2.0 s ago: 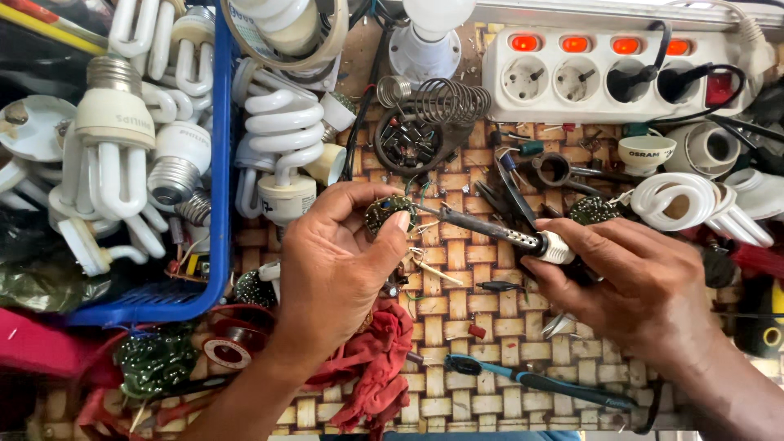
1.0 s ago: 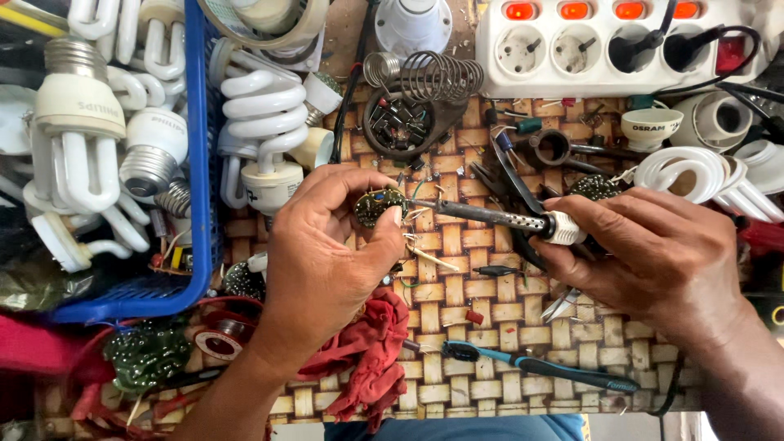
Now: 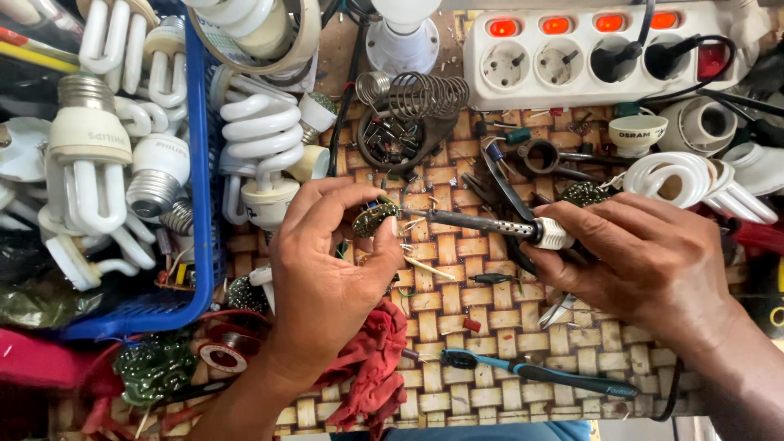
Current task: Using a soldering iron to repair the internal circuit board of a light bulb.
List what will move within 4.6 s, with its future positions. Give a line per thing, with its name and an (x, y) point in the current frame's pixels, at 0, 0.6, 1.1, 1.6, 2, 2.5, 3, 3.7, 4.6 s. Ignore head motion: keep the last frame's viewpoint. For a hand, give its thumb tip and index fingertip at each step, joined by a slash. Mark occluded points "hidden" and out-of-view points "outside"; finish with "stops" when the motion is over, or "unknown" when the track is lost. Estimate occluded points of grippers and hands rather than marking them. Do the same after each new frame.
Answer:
small round green circuit board: (374, 218) (376, 219) (377, 216) (376, 215) (374, 214) (376, 215) (376, 213) (379, 201) (356, 192)
soldering iron with white collar: (540, 233) (537, 234) (531, 235) (523, 236) (523, 233) (540, 219) (534, 230) (537, 223) (485, 209)
left hand: (385, 223)/(381, 197) (388, 222)/(379, 202) (389, 217)/(378, 204) (381, 213)/(371, 204) (381, 215)/(374, 205) (385, 215)/(373, 203) (389, 222)/(368, 196) (387, 218)/(372, 190) (381, 214)/(359, 175)
right hand: (531, 245)/(548, 212) (524, 248)/(544, 212) (515, 247)/(541, 216) (509, 256)/(538, 218) (512, 253)/(540, 217) (527, 227)/(548, 199) (526, 241)/(534, 211) (527, 237)/(539, 205) (481, 234)/(506, 222)

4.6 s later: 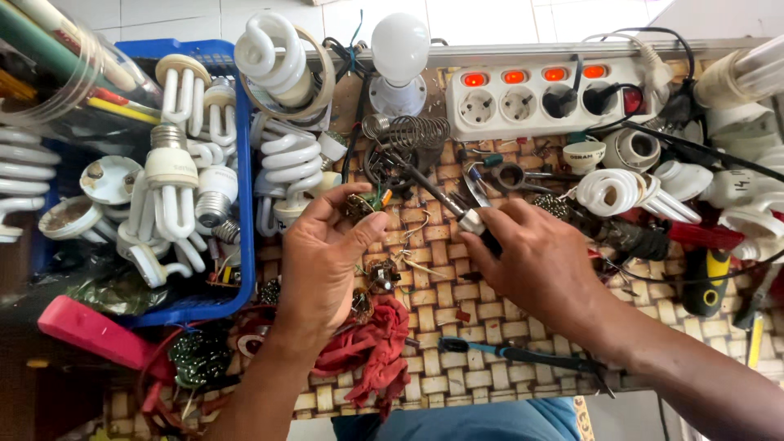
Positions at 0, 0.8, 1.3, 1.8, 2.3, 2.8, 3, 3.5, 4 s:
small round green circuit board: (364, 205) (408, 223) (414, 223) (424, 235) (420, 233) (422, 235) (423, 234) (423, 241) (428, 244)
soldering iron with white collar: (466, 217) (461, 171) stops
left hand: (384, 221)/(366, 191) (419, 245)/(406, 202) (419, 248)/(410, 203) (419, 249)/(425, 218) (402, 237)/(425, 217) (401, 234)/(428, 221) (402, 234)/(430, 224) (403, 243)/(413, 231) (409, 251)/(414, 231)
right hand: (464, 237)/(483, 227) (435, 239)/(446, 231) (450, 242)/(456, 198) (491, 196)/(481, 199) (434, 253)/(445, 221) (436, 254)/(445, 222) (436, 257)/(445, 226) (442, 254)/(442, 225) (440, 262)/(443, 227)

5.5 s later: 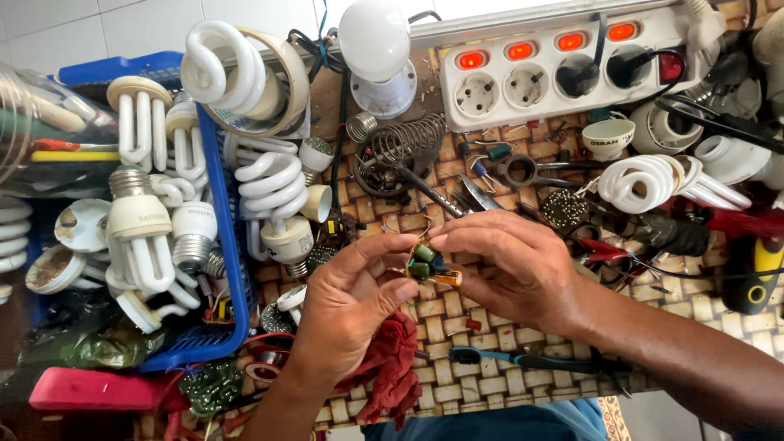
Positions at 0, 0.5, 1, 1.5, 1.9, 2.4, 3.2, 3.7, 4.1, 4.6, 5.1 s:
small round green circuit board: (426, 263) (426, 262) (406, 261) (409, 264) (407, 264) (420, 257) (428, 265) (425, 254) stops
left hand: (415, 286)/(410, 241) (423, 292)/(409, 251) (423, 279)/(399, 239) (431, 281)/(395, 237) (432, 281)/(395, 246) (421, 283)/(395, 255) (425, 288)/(407, 250) (414, 280)/(416, 245) (418, 278)/(414, 255) (425, 279)/(417, 252) (423, 274)/(412, 237)
right hand: (447, 268)/(439, 243) (440, 280)/(435, 241) (454, 258)/(447, 238) (458, 250)/(448, 241) (448, 257)/(442, 239) (445, 274)/(441, 260) (450, 262)/(436, 242) (454, 258)/(438, 242) (452, 258)/(439, 243) (451, 254)/(441, 247) (445, 263)/(435, 240)

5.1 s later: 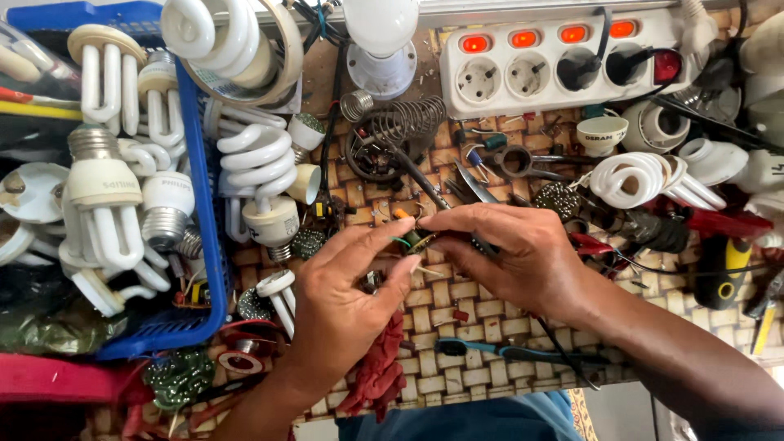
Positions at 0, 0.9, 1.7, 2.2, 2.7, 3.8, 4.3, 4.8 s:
small round green circuit board: (415, 236) (386, 227) (371, 218) (376, 220) stops
soldering iron with white collar: (442, 203) (475, 222) (503, 231) (502, 232) (505, 232) stops
left hand: (416, 258)/(408, 218) (376, 231)/(378, 208) (362, 220)/(363, 195) (365, 221)/(366, 196) (362, 218)/(371, 197) (367, 225)/(367, 195) (368, 226)/(377, 200) (373, 230)/(376, 200)
right hand: (439, 248)/(430, 223) (486, 248)/(492, 216) (494, 244)/(515, 219) (492, 246)/(511, 220) (494, 251)/(511, 221) (500, 249)/(518, 217) (501, 246)/(516, 218) (500, 251)/(518, 224)

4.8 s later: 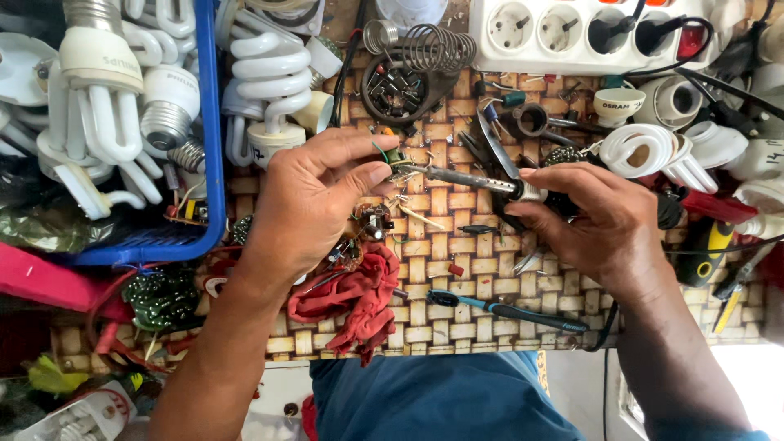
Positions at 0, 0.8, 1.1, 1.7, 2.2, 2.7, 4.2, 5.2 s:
small round green circuit board: (392, 163) (396, 158) (397, 157) (399, 161) (401, 159) (402, 161) (406, 160) (409, 164)
left hand: (387, 169)/(395, 137) (389, 172)/(395, 139) (392, 172)/(396, 143) (396, 177)/(400, 150) (396, 180)/(403, 154) (396, 176)/(406, 144) (387, 156)/(395, 138) (393, 167)/(396, 145)

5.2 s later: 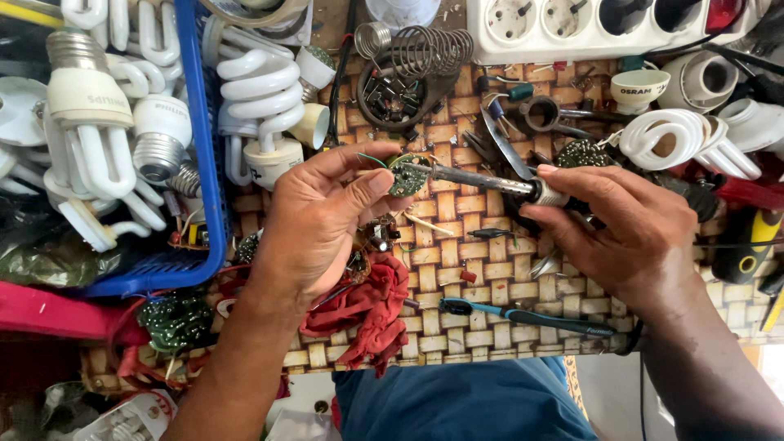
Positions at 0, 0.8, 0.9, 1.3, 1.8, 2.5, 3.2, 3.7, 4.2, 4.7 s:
small round green circuit board: (407, 174) (407, 181) (407, 183) (407, 175) (395, 160) (397, 158) (403, 171) (422, 187) (442, 197) (454, 203)
soldering iron with white collar: (539, 191) (540, 193) (539, 193) (538, 190) (538, 188) (535, 188) (531, 191) (557, 178) (501, 175) (511, 190)
left hand: (389, 179)/(392, 154) (397, 189)/(395, 157) (397, 190)/(397, 158) (397, 188)/(396, 149) (398, 185)/(381, 154) (394, 182)/(386, 152) (390, 183)/(392, 155) (407, 194)/(409, 163) (435, 229)/(429, 195) (443, 231)/(436, 210)
right hand: (526, 211)/(546, 175) (527, 211)/(547, 178) (528, 210)/(545, 179) (525, 207)/(549, 177) (526, 205)/(549, 174) (522, 206)/(547, 173) (520, 205)/(540, 178) (552, 191)/(569, 160) (470, 211)/(468, 187) (476, 218)/(478, 195)

